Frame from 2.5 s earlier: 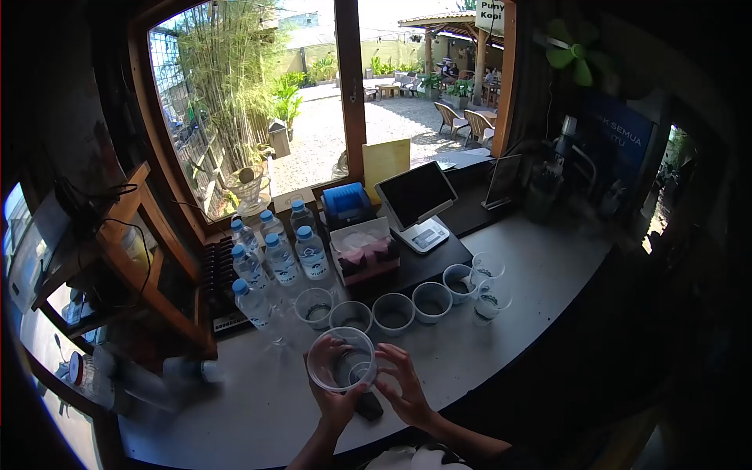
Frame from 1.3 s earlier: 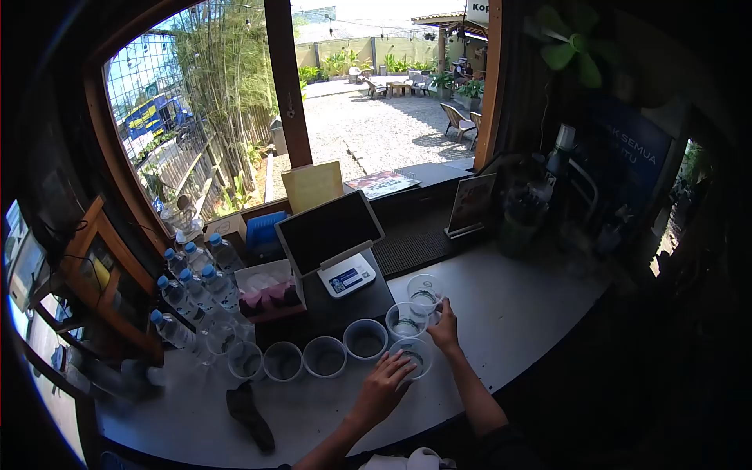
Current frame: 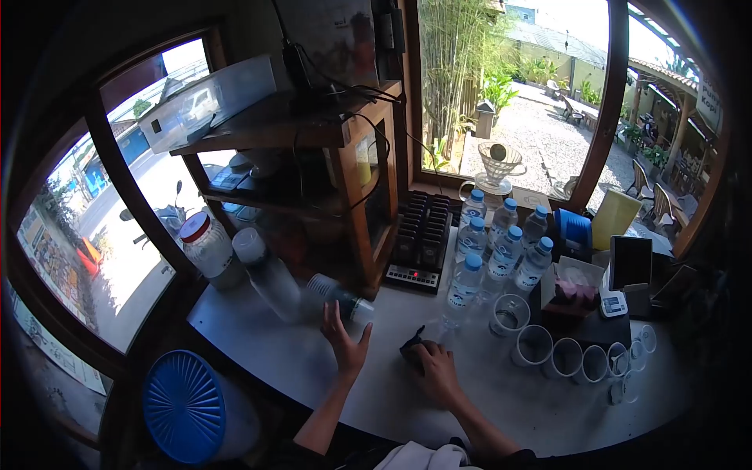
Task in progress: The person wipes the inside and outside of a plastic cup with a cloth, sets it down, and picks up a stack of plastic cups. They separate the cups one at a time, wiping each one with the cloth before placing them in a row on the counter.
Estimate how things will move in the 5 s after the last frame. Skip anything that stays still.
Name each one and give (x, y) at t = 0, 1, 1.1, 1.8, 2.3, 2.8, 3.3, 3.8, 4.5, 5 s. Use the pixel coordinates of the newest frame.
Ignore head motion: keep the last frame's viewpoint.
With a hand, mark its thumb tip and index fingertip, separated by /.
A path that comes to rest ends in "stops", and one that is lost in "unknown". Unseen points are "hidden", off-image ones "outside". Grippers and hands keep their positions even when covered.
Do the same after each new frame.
dark cloth: (416, 352) (428, 377) (428, 377) (422, 352) (445, 349) (409, 346) (418, 365) (469, 330) (460, 338) (430, 391)
clear plastic cup: hidden (391, 324) (401, 314) (386, 332) (387, 340) (394, 334) (402, 326) (436, 328) (424, 359) (423, 374)
left hand: (369, 325)/(335, 304) (339, 321)/(317, 308) (351, 329)/(328, 312) (388, 341)/(377, 323) (377, 345)/(387, 328) (398, 356)/(408, 332) (368, 324)/(406, 311) (414, 339)/(411, 320) (448, 375)/(425, 330) (443, 391)/(437, 344)
right hand: (411, 370)/(414, 349) (404, 343)/(412, 321) (413, 343)/(425, 323) (424, 366)/(431, 356) (468, 342)/(459, 339) (403, 384)/(407, 374) (431, 388)/(423, 371) (430, 358)/(462, 318) (442, 370)/(446, 341) (451, 352)/(431, 351)

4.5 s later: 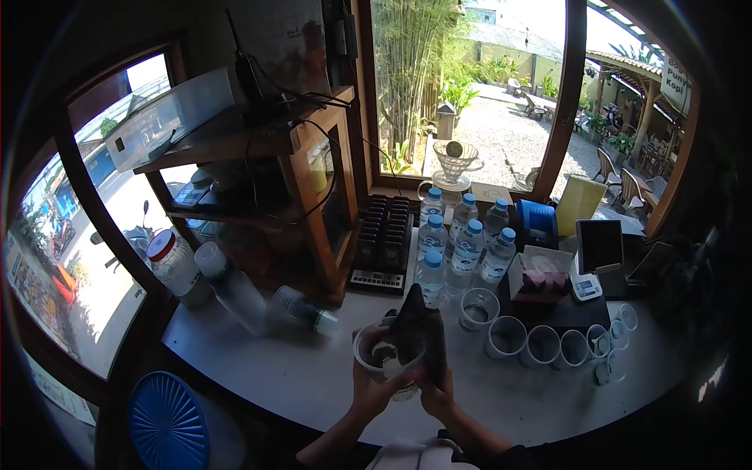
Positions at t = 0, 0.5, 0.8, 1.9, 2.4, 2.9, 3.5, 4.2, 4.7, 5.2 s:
dark cloth: (424, 335) (402, 390) (428, 359) (404, 345) (396, 372) (370, 376) (427, 361) (436, 406) (436, 406) (413, 392)
clear plastic cup: (389, 358) (393, 374) (381, 368) (408, 393) (408, 337) (373, 334) (385, 352) (437, 349) (463, 344) (465, 340)
left hand: (415, 372)/(388, 330) (415, 390)/(402, 343) (410, 391)/(389, 343) (370, 369)/(431, 381) (392, 364)/(374, 340) (337, 323)/(372, 309) (402, 373)/(355, 353) (449, 374)/(415, 333) (462, 372)/(442, 331) (355, 337)/(344, 325)
right hand: (411, 369)/(412, 340) (419, 350)/(400, 351) (418, 348)/(413, 339) (416, 322)/(403, 324) (369, 404)/(367, 375) (374, 412)/(368, 397) (425, 364)/(432, 345) (443, 386)/(464, 357) (448, 367)/(474, 348) (412, 402)/(421, 383)

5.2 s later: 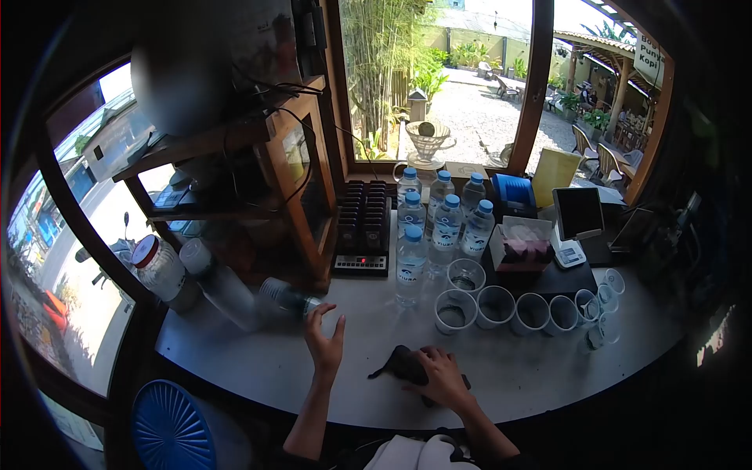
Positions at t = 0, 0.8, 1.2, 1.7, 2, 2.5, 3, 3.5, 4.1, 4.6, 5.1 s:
dark cloth: (408, 367) (335, 357) (335, 357) (335, 357) (335, 357) (360, 332) (365, 341) (376, 324) (387, 312) (385, 348) (369, 355)
stack of plastic cups: (290, 301) (301, 303) (297, 299) (279, 305) (279, 319) (279, 319) (279, 319) (279, 319) (279, 319) (278, 338) (300, 319)
clear plastic cup: hidden hidden hidden (362, 313) (341, 309) (367, 310) (369, 310) (359, 325) (363, 316) (379, 317) (358, 328)
left hand: (344, 320)/(333, 308) (334, 324)/(284, 301) (331, 314)/(293, 303) (317, 314)/(284, 307) (349, 312)/(335, 297) (353, 331)/(375, 315) (330, 307)/(372, 303) (338, 319)/(375, 309) (336, 306)/(371, 295) (309, 336)/(312, 323) (318, 334)/(291, 322)
right hand: (409, 379)/(415, 360) (363, 343)/(362, 321) (339, 330)/(343, 297) (375, 336)/(390, 317) (374, 370)/(385, 333) (370, 373)/(353, 361) (382, 365)/(373, 358) (372, 362)/(370, 339) (368, 354)/(382, 309) (377, 350)/(396, 303) (360, 363)/(375, 316)

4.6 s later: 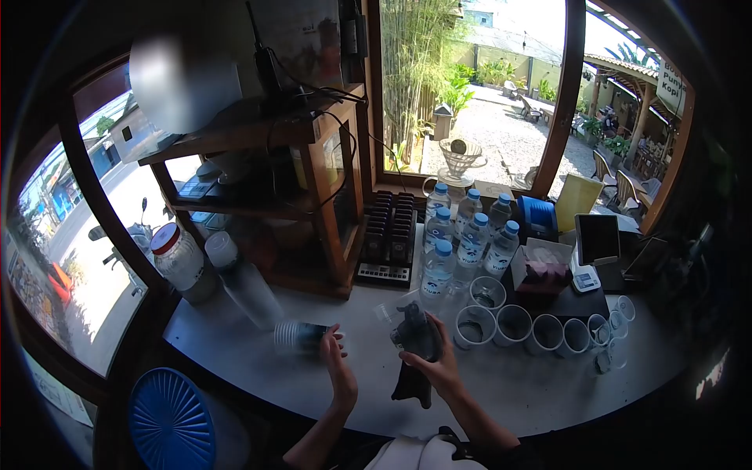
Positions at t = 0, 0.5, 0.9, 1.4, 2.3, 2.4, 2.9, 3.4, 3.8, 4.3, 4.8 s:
dark cloth: (416, 356) (402, 360) (399, 344) (402, 389) (412, 353) (423, 338) (398, 331) (403, 352) (451, 387) (442, 396) (379, 382)
stack of plastic cups: (308, 340) (325, 322) (349, 319) (349, 319) (349, 319) (349, 319) (349, 319) (349, 319) (349, 319) (349, 319) (359, 331)
clear plastic cup: (405, 327) (384, 335) (375, 332) (388, 348) (400, 379) (400, 370) (404, 375) (377, 336) (423, 329) (437, 320) (437, 320)
left hand: (332, 340)/(333, 328) (338, 339)/(311, 325) (370, 342)/(353, 321) (411, 376)/(379, 322) (400, 364)/(407, 349) (406, 369)/(406, 346) (399, 376)/(384, 349) (366, 333)/(368, 322) (436, 340)/(415, 315) (445, 342)/(416, 313) (366, 353)/(337, 314)
right hand: (401, 358)/(422, 314) (382, 370)/(400, 326) (379, 367)/(402, 319) (415, 343)/(391, 347) (403, 361)/(407, 346) (443, 329)/(438, 323) (424, 311)/(405, 320) (412, 367)/(409, 349) (459, 375)/(461, 371) (449, 375)/(458, 373) (393, 366)/(395, 332)

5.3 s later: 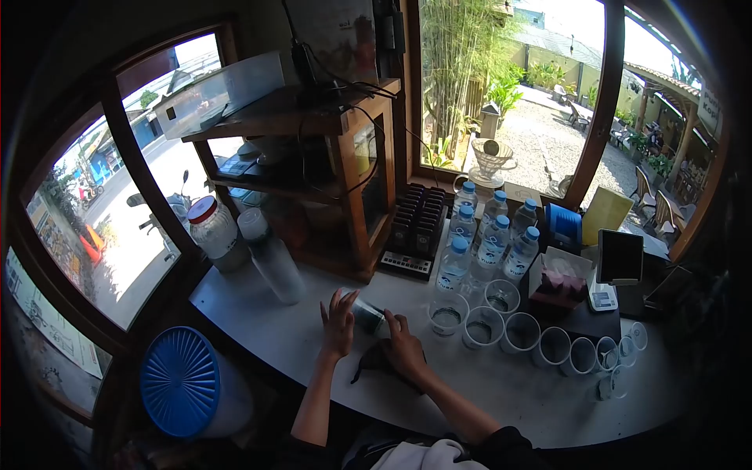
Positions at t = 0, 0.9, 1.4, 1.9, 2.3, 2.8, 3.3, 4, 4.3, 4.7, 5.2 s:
dark cloth: (382, 362) (382, 362) (382, 362) (382, 362) (382, 362) (382, 362) (391, 360) (355, 322) (368, 347) (353, 326) (355, 305)
stack of plastic cups: (361, 315) (313, 272) (318, 272) (328, 281) (325, 281) (322, 267) (290, 249) stops
clear plastic cup: hidden (368, 308) (366, 306) (373, 312) (385, 335) (379, 308) (343, 290) (344, 291) (347, 292) (348, 281) (334, 290)
left hand: (353, 314)/(356, 293) (341, 289)/(337, 272) (349, 289)/(340, 274) (358, 293)/(350, 279) (337, 285)/(336, 273) (355, 283)/(353, 274) (336, 284)/(344, 279) (323, 287)/(361, 289) (323, 283)/(358, 286) (334, 293)/(361, 289) (342, 305)/(350, 290)
right hand: (384, 342)/(389, 312) (370, 327)/(385, 303) (370, 327)/(383, 301) (376, 342)/(393, 318) (387, 360)/(406, 335) (389, 344)/(406, 310) (383, 351)/(387, 323) (332, 350)/(326, 341) (364, 312)/(356, 306) (360, 314)/(353, 310) (342, 316)/(347, 279)

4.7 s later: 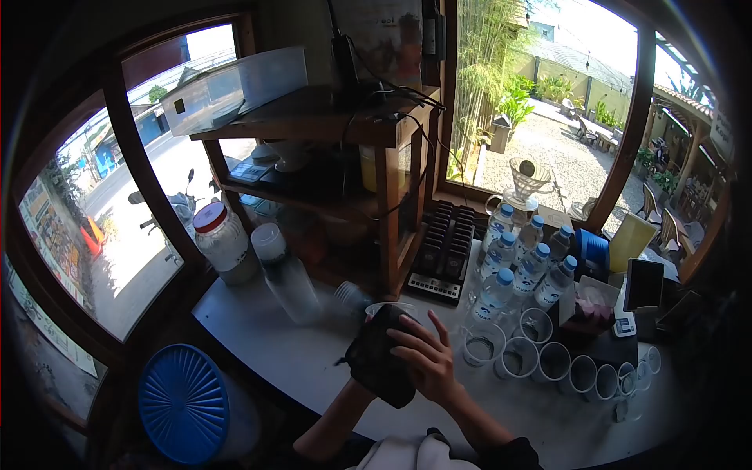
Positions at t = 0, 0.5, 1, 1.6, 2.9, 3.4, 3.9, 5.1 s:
dark cloth: (381, 356) (385, 334) (424, 342) (395, 359) (433, 350) (423, 371) (410, 343) (436, 335)
clear plastic cup: (383, 313) (368, 322) (383, 346) (366, 326) (390, 343) (394, 381) (399, 393) (404, 362)
left hand: (367, 325)/(398, 321) (378, 340)/(385, 322) (349, 335)/(382, 305) (332, 316)/(374, 303) (402, 358)/(399, 322) (404, 373)/(410, 353) (380, 370)/(421, 370) (438, 383)/(367, 353)
right hand: (405, 355)/(398, 351) (385, 358)/(394, 318) (420, 359)/(432, 330) (397, 373)/(403, 352) (417, 358)/(444, 327) (410, 369)/(421, 372) (417, 345)/(409, 336) (443, 339)/(423, 346)

